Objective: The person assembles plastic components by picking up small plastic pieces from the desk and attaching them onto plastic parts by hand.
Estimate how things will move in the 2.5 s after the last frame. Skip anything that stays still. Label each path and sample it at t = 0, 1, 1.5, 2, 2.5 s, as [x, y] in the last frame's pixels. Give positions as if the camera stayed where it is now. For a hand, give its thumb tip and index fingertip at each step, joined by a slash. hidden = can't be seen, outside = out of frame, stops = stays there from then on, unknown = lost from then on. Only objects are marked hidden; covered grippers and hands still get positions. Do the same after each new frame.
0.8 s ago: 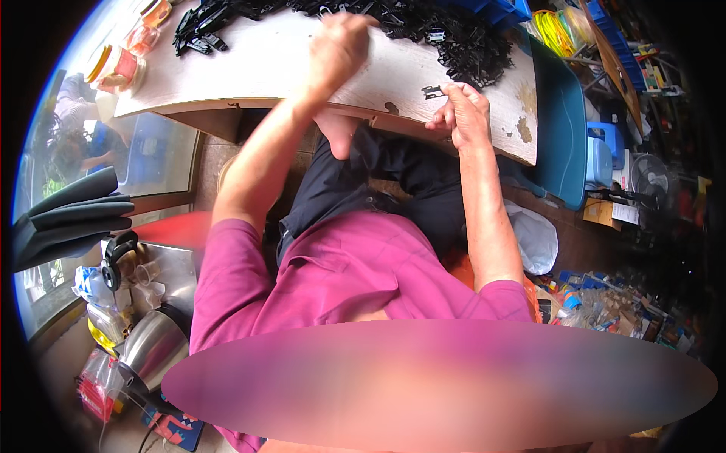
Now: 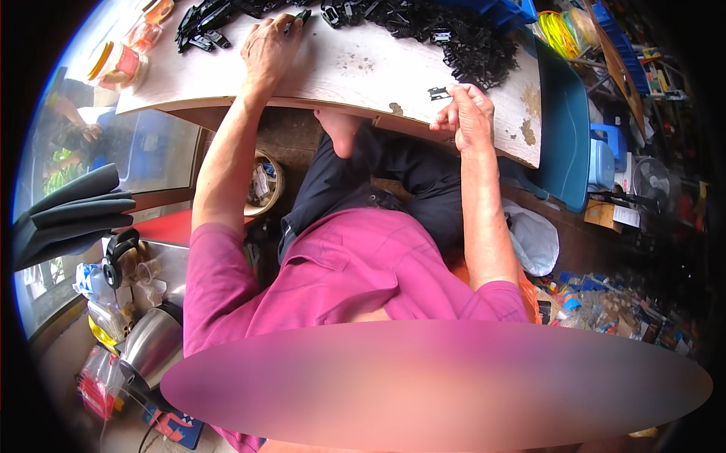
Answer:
small black plastic clip: hidden [442, 77] [425, 85] hidden hidden
long black plastic part: [297, 19] [398, 75] [409, 84] [396, 79] [362, 55]
left hand: [300, 27]/[292, 15] [399, 82]/[396, 71] [412, 95]/[412, 81] [392, 73]/[392, 74] [369, 63]/[362, 51]

